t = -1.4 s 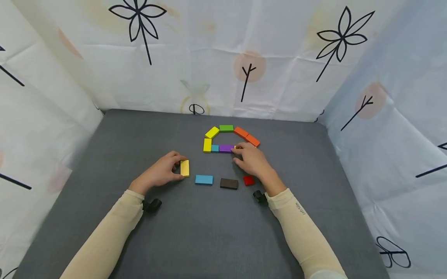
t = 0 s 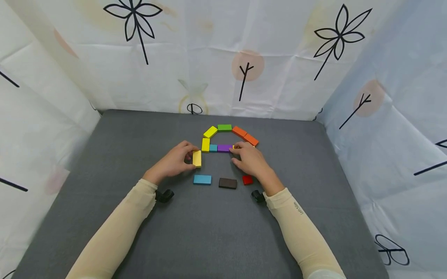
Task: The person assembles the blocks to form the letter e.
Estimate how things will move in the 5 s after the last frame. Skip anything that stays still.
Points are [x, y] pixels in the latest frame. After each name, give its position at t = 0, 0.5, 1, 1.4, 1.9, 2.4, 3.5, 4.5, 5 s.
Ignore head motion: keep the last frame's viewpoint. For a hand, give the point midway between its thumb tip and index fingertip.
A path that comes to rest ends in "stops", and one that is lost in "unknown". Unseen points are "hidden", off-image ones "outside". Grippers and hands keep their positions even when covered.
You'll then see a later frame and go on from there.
pale yellow rectangular block: [197, 159] [203, 157] stops
right hand: [230, 155] [230, 155] [230, 155] [230, 155] [230, 155] [229, 155] [222, 154] [200, 181] [202, 179]

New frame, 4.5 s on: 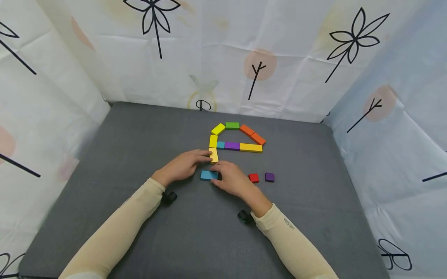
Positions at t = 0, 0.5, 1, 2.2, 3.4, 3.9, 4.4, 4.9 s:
light blue rectangular block: [210, 175] [211, 174] [216, 172] [223, 168] stops
left hand: [204, 162] [205, 162] [205, 163] [206, 163] [206, 163] [207, 162] [213, 166] [220, 180]
right hand: [208, 178] [210, 176] [215, 175] [222, 171] [223, 171] [224, 171] [235, 168] [236, 180]

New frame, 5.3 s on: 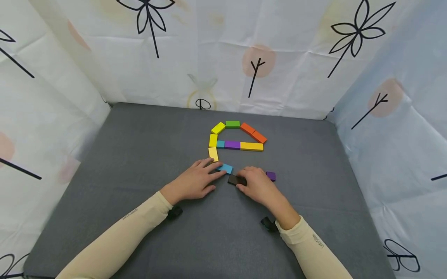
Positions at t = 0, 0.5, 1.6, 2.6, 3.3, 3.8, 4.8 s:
dark brown rectangular block: [237, 181] [238, 179] [241, 173] stops
left hand: [219, 181] [219, 180] [218, 182] [219, 182] [226, 181] [232, 189] [234, 190]
right hand: [235, 183] [236, 181] [240, 174] [239, 173] [255, 163] [256, 177] [250, 174]

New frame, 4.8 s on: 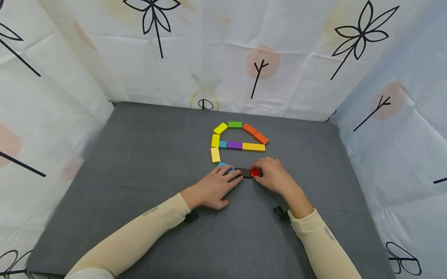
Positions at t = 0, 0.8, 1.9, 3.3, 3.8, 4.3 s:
small dark purple square block: hidden hidden [273, 176] [264, 174] stops
right hand: [252, 175] [252, 175] [270, 178] [260, 176] [260, 176] unknown

